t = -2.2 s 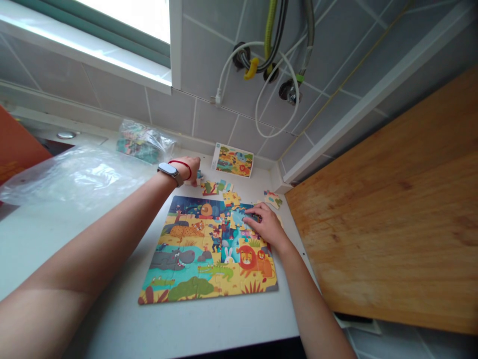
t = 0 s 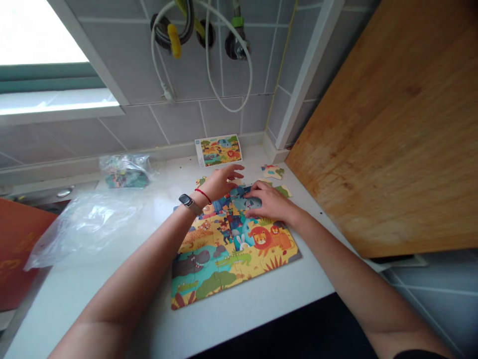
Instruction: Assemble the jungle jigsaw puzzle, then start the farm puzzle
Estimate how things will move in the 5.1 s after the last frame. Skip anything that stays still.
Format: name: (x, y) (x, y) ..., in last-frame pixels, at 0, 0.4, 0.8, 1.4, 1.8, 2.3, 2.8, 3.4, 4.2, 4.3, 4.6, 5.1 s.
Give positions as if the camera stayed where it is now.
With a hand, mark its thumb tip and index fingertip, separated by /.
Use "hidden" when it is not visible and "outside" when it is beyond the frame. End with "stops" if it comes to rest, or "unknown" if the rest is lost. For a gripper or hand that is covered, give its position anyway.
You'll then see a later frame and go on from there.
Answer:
left hand: (234, 186)/(244, 171) (234, 184)/(244, 174) (239, 186)/(243, 176) (240, 191)/(244, 183) (235, 192)/(241, 184) (232, 190)/(237, 183) (238, 211)/(247, 194) (242, 219)/(248, 192) (216, 182)/(215, 177) (216, 184)/(214, 176) (215, 189)/(211, 174) (198, 180)/(197, 168)
right hand: (245, 215)/(243, 198) (245, 215)/(243, 198) (249, 217)/(244, 201) (251, 217)/(244, 200) (249, 213)/(244, 201) (249, 214)/(244, 200) (254, 196)/(247, 197) (254, 195)/(250, 196) (255, 189)/(250, 192) (255, 189)/(251, 192) (255, 189)/(251, 190) (268, 173)/(265, 174)

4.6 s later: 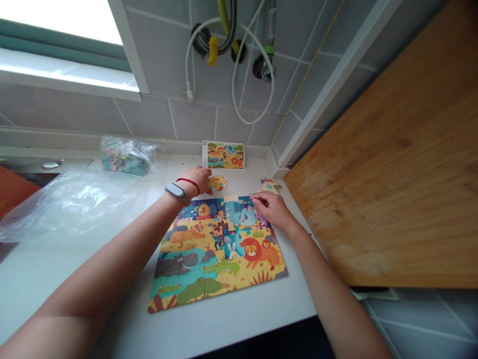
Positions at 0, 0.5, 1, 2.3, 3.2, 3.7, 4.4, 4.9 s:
blue and red striped puzzle piece: (267, 182) (267, 182) (266, 181) (266, 181) (236, 198) (224, 200) (217, 207) (220, 203)
left hand: (213, 192)/(212, 176) (198, 180)/(199, 168) (221, 189)/(227, 178) (228, 225)/(226, 233) (215, 201)/(217, 205) (214, 201)/(218, 194) (218, 194)/(222, 192) (225, 193)/(226, 192)
right hand: (253, 200)/(249, 200) (269, 187)/(265, 187) (267, 192)/(271, 184) (264, 186)/(268, 180) (237, 192)/(240, 192) (233, 198)/(232, 194) (229, 227)/(227, 201) (234, 228)/(231, 200)

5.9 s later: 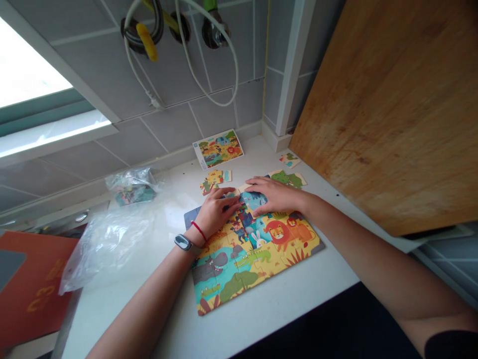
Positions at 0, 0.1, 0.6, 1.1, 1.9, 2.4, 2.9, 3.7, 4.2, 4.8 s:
left hand: (240, 204)/(241, 200) (240, 204)/(241, 199) (234, 200)/(241, 198) (234, 200)/(241, 199) (239, 203)/(239, 200) (239, 203)/(240, 199) (240, 205)/(244, 202) (233, 200)/(241, 194) (221, 188)/(230, 193) (224, 190)/(232, 195)
right hand: (254, 216)/(243, 192) (254, 216)/(243, 192) (254, 216)/(243, 193) (255, 215)/(244, 192) (255, 214)/(244, 193) (255, 215)/(244, 193) (255, 215)/(244, 193) (256, 205)/(246, 188) (263, 176)/(258, 175) (275, 207)/(262, 194)

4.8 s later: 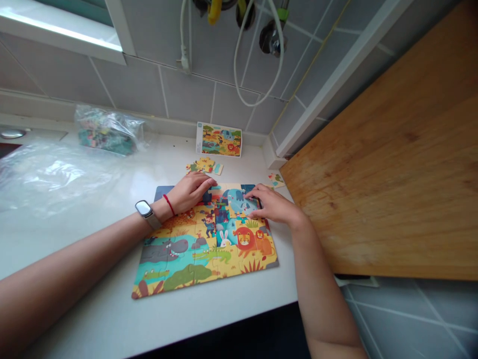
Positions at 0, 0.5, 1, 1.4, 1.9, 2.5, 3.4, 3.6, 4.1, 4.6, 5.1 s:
left hand: (214, 180)/(217, 188) (218, 190)/(219, 196) (221, 199)/(221, 196) (222, 197)/(221, 193) (216, 191)/(216, 191) (209, 193)/(210, 193) (224, 216)/(228, 202) (226, 214)/(229, 203) (224, 216)/(227, 204) stops
right hand: (250, 215)/(244, 199) (259, 212)/(251, 199) (257, 215)/(250, 199) (252, 213)/(247, 199) (244, 209)/(241, 198) (241, 210)/(238, 199) (248, 215)/(240, 204) stops

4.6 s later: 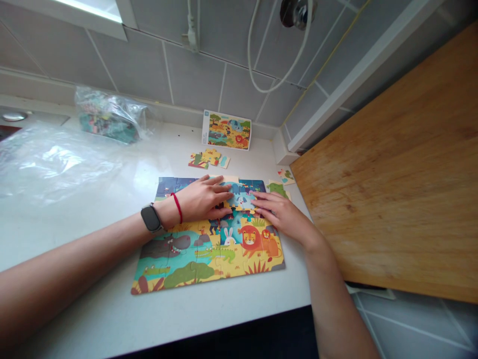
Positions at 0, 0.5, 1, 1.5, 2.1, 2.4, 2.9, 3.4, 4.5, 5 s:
left hand: (231, 211)/(231, 199) (229, 212)/(231, 201) (225, 211)/(231, 206) (199, 189)/(215, 198) (195, 174)/(210, 191) (206, 178)/(220, 183) (199, 172)/(219, 179) (199, 204)/(213, 197) (139, 191)/(164, 197) (148, 188)/(164, 196)
right hand: (257, 210)/(246, 203) (257, 211)/(244, 203) (252, 214)/(245, 211) (249, 215)/(242, 205) (237, 213)/(229, 202) (235, 213)/(225, 204) (233, 213)/(224, 205) (234, 214)/(225, 204) (297, 174)/(285, 173) (273, 195)/(276, 178)

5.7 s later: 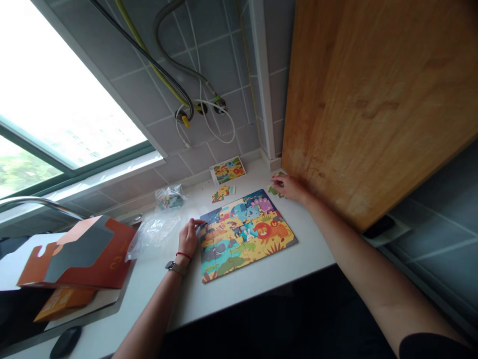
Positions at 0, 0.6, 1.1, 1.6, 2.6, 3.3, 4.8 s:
yellow puzzle piece: (223, 191) (224, 191) (225, 192) (224, 192) (260, 199) (263, 201) (262, 206)
left hand: (193, 218)/(203, 224) (222, 201)/(224, 189) (220, 199)/(221, 194) (223, 199)/(223, 188) (245, 193)/(246, 196) (238, 228)/(238, 218) unknown
right hand: (273, 186)/(269, 182) (272, 182)/(268, 183) (268, 187)/(266, 187) (268, 186)/(266, 189) (258, 194)/(258, 190) (259, 193)/(263, 194) (257, 200)/(264, 199)

